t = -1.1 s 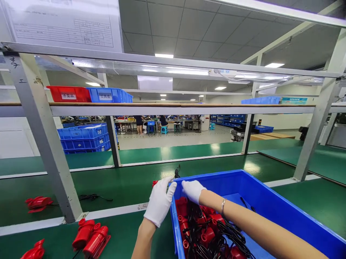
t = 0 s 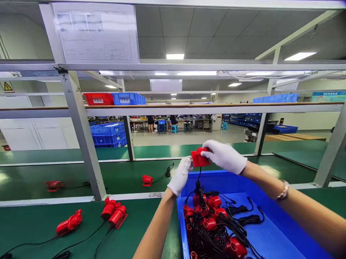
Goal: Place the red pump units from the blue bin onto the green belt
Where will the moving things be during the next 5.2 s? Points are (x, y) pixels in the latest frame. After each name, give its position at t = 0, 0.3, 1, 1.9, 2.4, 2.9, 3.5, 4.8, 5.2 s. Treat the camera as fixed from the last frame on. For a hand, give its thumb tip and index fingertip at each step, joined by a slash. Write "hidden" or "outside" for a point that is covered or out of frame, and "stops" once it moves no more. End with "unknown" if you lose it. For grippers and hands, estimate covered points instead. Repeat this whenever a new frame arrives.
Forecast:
red pump with black cord: (200, 158) (218, 171) (207, 202) (219, 149) (189, 161) (172, 171) stops
red pump with black cord: hidden hidden hidden (197, 201) (197, 201) (197, 201) (191, 183) (206, 217) (240, 125)
left hand: (190, 159)/(196, 159) (204, 151)/(224, 164) (191, 174)/(218, 190) (177, 207)/(168, 189) unknown
right hand: (203, 154)/(204, 152) (219, 157)/(215, 155) (223, 217)/(226, 219) (230, 150)/(236, 161) (192, 163)/(196, 163) (184, 176)/(189, 179) (190, 178)/(192, 177) (217, 236)/(207, 228) (246, 127)/(233, 128)

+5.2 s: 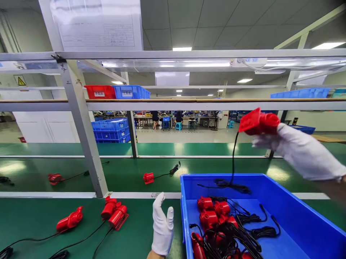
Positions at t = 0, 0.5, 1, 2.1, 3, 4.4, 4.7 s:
red pump with black cord: (258, 123) (232, 138) (218, 172) hidden hidden (160, 176) (160, 176)
red pump with black cord: (208, 219) (208, 219) (208, 219) (200, 221) (200, 182) (261, 173) (243, 168)
left hand: (169, 207)/(162, 195) (174, 211)/(169, 202) unknown
right hand: (273, 126)/(253, 126) (232, 142)/(236, 141) (214, 170)/(218, 169) (201, 215)/(206, 212) (219, 203)/(228, 216) (285, 164)/(259, 165) (265, 163)/(251, 170)

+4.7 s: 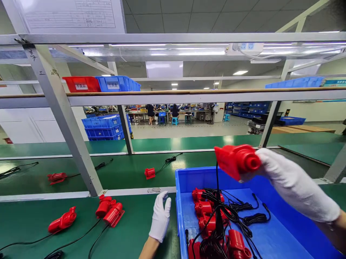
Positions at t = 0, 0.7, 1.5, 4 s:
red pump with black cord: (237, 160) (226, 180) (231, 153) hidden
left hand: (168, 199)/(168, 194) (214, 199)/(214, 197) (229, 233)/(222, 199) (199, 195)/(198, 187)
right hand: (258, 156)/(244, 163) (244, 175)/(243, 192) (251, 152)/(242, 161) unknown

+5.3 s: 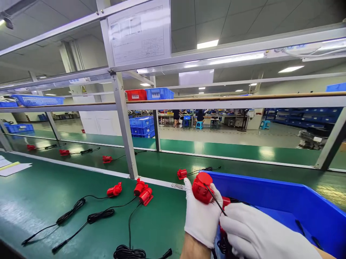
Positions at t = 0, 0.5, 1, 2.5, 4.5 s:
red pump with black cord: (203, 187) (203, 193) (217, 204) (239, 173) (163, 161)
red pump with black cord: hidden hidden hidden (224, 209) (233, 237)
left hand: (190, 179)/(203, 178) (193, 176)/(207, 176) (218, 206)/(212, 181) (190, 207)/(187, 197) (211, 206)/(273, 257)

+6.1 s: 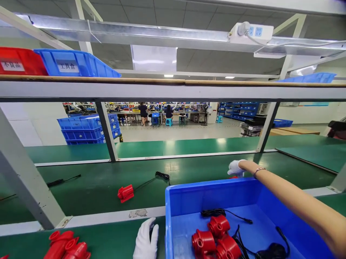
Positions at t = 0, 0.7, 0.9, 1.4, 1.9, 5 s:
red pump with black cord: (203, 242) outside (241, 256) outside outside (230, 177)
left hand: (155, 227)/(155, 221) (143, 226)/(147, 214) (196, 216)/(196, 198) (193, 207)/(225, 224) (195, 205)/(246, 252) (163, 214)/(162, 207)

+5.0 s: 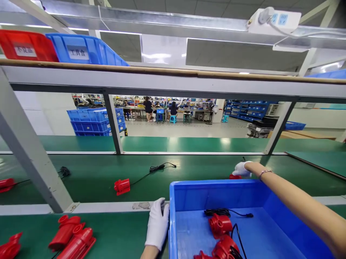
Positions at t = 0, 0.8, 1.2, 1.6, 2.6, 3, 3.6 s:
red pump with black cord: (236, 176) hidden hidden hidden hidden (149, 218) (149, 218)
red pump with black cord: (202, 256) outside (200, 234) (194, 235) (196, 255) outside (197, 258)
left hand: (165, 207)/(165, 200) (171, 205)/(175, 198) (182, 236)/(217, 240) (170, 221)/outside (172, 229)/outside (171, 245)/outside (172, 240)/outside
right hand: (231, 167)/(235, 167) outside (204, 235)/outside outside outside outside outside

